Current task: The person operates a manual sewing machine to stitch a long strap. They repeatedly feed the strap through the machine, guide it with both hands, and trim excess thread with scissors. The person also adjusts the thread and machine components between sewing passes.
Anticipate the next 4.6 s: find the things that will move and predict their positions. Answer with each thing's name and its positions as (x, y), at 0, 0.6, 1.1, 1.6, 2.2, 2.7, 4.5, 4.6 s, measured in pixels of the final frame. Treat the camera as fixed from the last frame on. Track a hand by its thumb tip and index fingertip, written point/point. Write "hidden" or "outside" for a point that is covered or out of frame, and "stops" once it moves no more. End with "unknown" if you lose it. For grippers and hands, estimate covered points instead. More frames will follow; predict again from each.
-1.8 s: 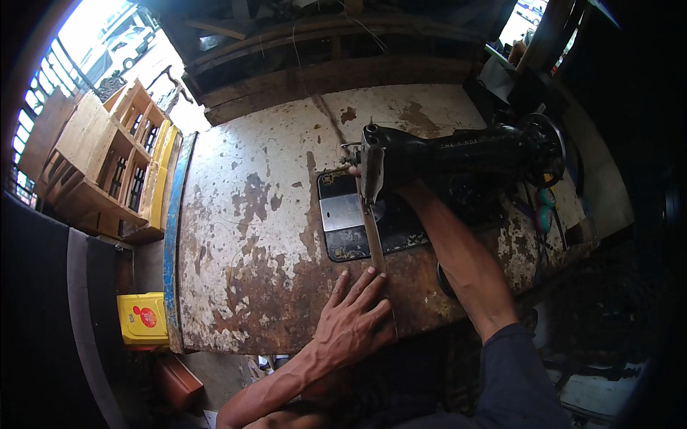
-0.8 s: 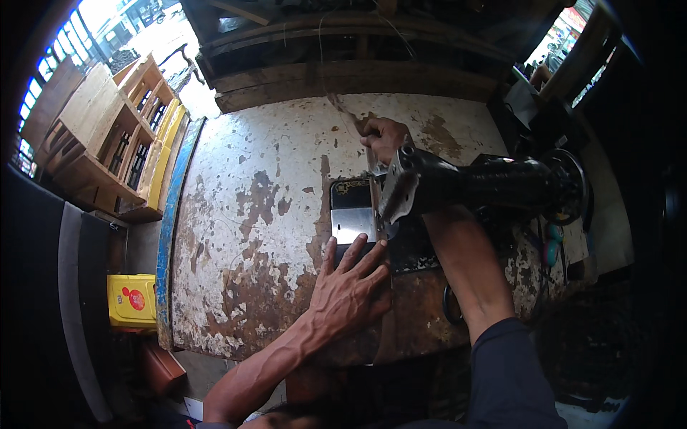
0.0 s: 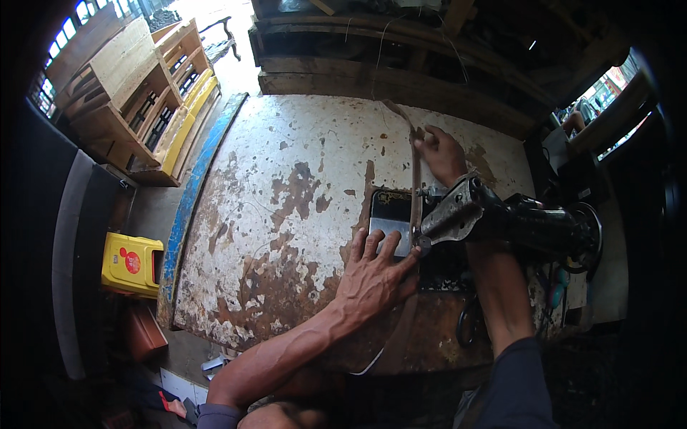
long tan strap: (415, 214) (416, 254) (419, 285) (411, 291) (403, 291) (408, 279) (406, 231) (406, 229)
white piping cord: (368, 365) (368, 365) (346, 422) (371, 417) (376, 402) (382, 417) (387, 372) (387, 372)
left hand: (411, 280)/(419, 249) (382, 246)/(387, 238) (379, 246)/(385, 240) (386, 292)/(393, 278) (391, 306)/(401, 289) (394, 316)/(402, 291) (400, 319)/(409, 280) (400, 313)/(411, 273)
right hand: (419, 146)/(425, 134) (411, 286)/(410, 281) (408, 400)/(413, 392) (398, 395)/(406, 381) (379, 391)/(382, 377) (391, 396)/(394, 387) (399, 138)/(400, 133) (399, 133)/(400, 129)

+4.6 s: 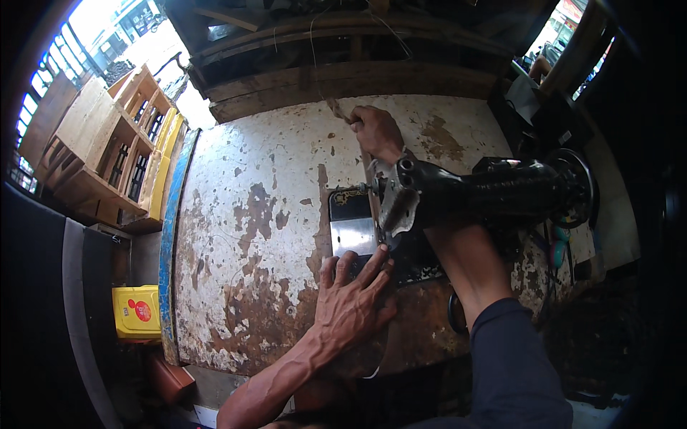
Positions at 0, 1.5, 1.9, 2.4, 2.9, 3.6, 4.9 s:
long tan strap: (377, 220) (381, 262) (390, 274) (386, 279) (380, 278) (383, 265) (377, 269)
white piping cord: (374, 373) (374, 373) (348, 423) (356, 425) (359, 412) (353, 403) (378, 393)
left hand: (388, 307)/(390, 265) (335, 245)/(343, 233) (339, 244)/(348, 235) (356, 280)/(361, 271) (369, 299)/(374, 281) (346, 158)/(333, 160) (345, 275)/(344, 258)
right hand: (351, 124)/(352, 119) (370, 300)/(374, 296) (428, 366)/(418, 358) (395, 385)/(405, 360) (377, 390)/(380, 379) (397, 388)/(397, 377) (399, 390)/(401, 380)

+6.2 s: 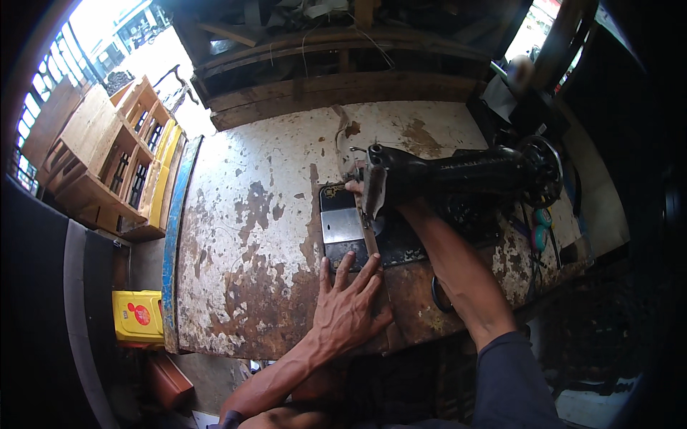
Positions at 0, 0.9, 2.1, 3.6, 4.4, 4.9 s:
long tan strap: (369, 238) (367, 218) (370, 256) (364, 271) (361, 263) (362, 264)
white piping cord: hidden hidden (350, 337) (385, 348) (379, 347) (369, 352)
left hand: (387, 312)/(377, 271) (382, 297)/(378, 254) (338, 401)/(352, 393) (369, 303)/(361, 296) (364, 296)/(366, 293) (363, 293)/(372, 298)
right hand: (347, 189)/(348, 175) (344, 161)/(345, 155) (397, 253)/(401, 260) (386, 389)/(393, 368) (388, 373)/(385, 356) (372, 373)/(372, 346)

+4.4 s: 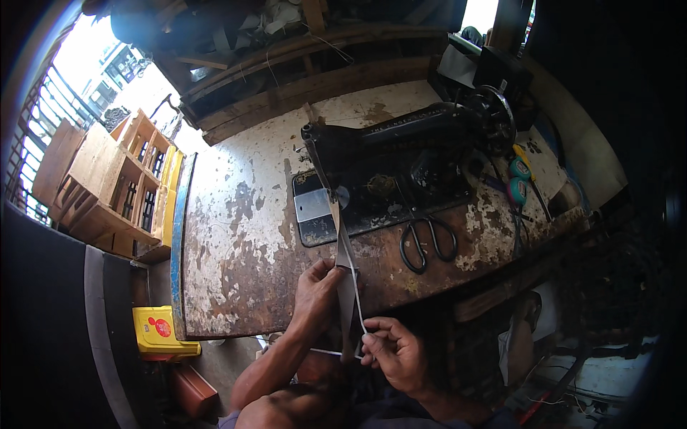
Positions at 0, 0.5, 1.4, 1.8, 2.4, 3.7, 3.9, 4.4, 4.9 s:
long tan strap: (341, 241) (342, 241) (342, 245) (337, 243) (346, 232) (347, 224) (348, 222) stops
white piping cord: (361, 316) (352, 322) (354, 327) (344, 305) hidden hidden hidden (325, 327) hidden
left hand: (342, 268)/(345, 266) (338, 264)/(350, 269) (336, 271)/(347, 275) (336, 266)/(344, 274) (337, 262)/(334, 265) (331, 251)/(343, 221) (331, 248)/(343, 217) (332, 232)/(331, 209) (352, 261)/(338, 255)
right hand: (367, 339)/(365, 323) (350, 339)/(351, 314) (352, 343)/(351, 317) (365, 295)/(358, 288) (362, 273)/(351, 263) (361, 250)/(347, 240) (360, 243)/(347, 234) (355, 227)/(341, 216) (355, 219)/(338, 207)

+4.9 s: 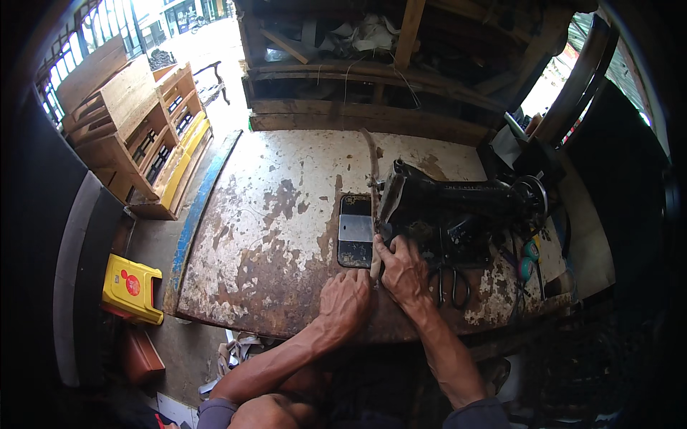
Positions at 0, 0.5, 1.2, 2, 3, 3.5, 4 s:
long tan strap: (377, 252) (377, 268) (401, 269) (386, 277) (387, 255) stops
white piping cord: hidden hidden (330, 367) (368, 342) hidden hidden hidden
left hand: (373, 289)/(361, 280) (366, 359)/(355, 350) (281, 380)/(273, 368) (371, 322)/(372, 334) (370, 274)/(374, 246) (373, 268)/(376, 242) (372, 266)/(376, 240)
right hand: (387, 253)/(375, 237) (371, 306)/(359, 299) (399, 313)/(401, 305) (388, 343)/(392, 327) (379, 335)/(370, 317) (381, 327)/(371, 309) (384, 317)/(373, 298)

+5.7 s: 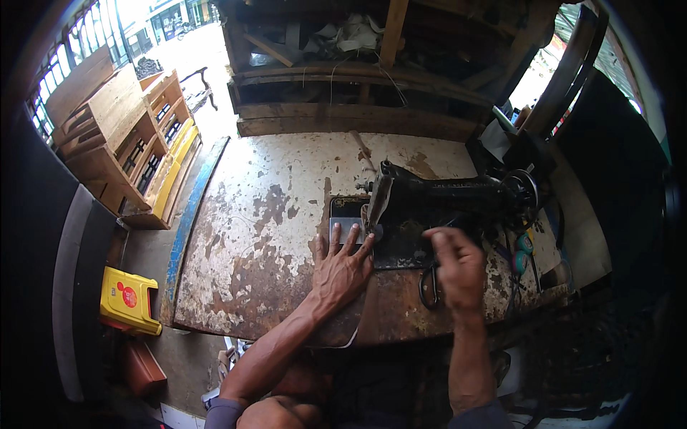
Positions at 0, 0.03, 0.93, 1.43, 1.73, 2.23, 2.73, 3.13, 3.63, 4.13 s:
thin sewing thread: hidden hidden (496, 71) (435, 117) (409, 113) (400, 120) (392, 86) (366, 80) (370, 83) (378, 80)
left hand: (370, 260)/(371, 233) (370, 260)/(371, 233) (370, 258)/(370, 233) (375, 175)/(371, 171) (358, 150)/(367, 164) (363, 122)/(362, 143) (375, 121)/(374, 144) (367, 115)/(365, 143) (370, 119)/(371, 143) (375, 131)/(377, 155)
right hand: (431, 236)/(426, 228) (445, 232)/(438, 226) (502, 63)/(495, 69) (492, 51)/(484, 61) (467, 70)/(458, 84) (443, 108)/(441, 124) (409, 44)/(404, 62) (365, 33)/(363, 51) (368, 35)/(367, 50) (380, 23)/(378, 35)

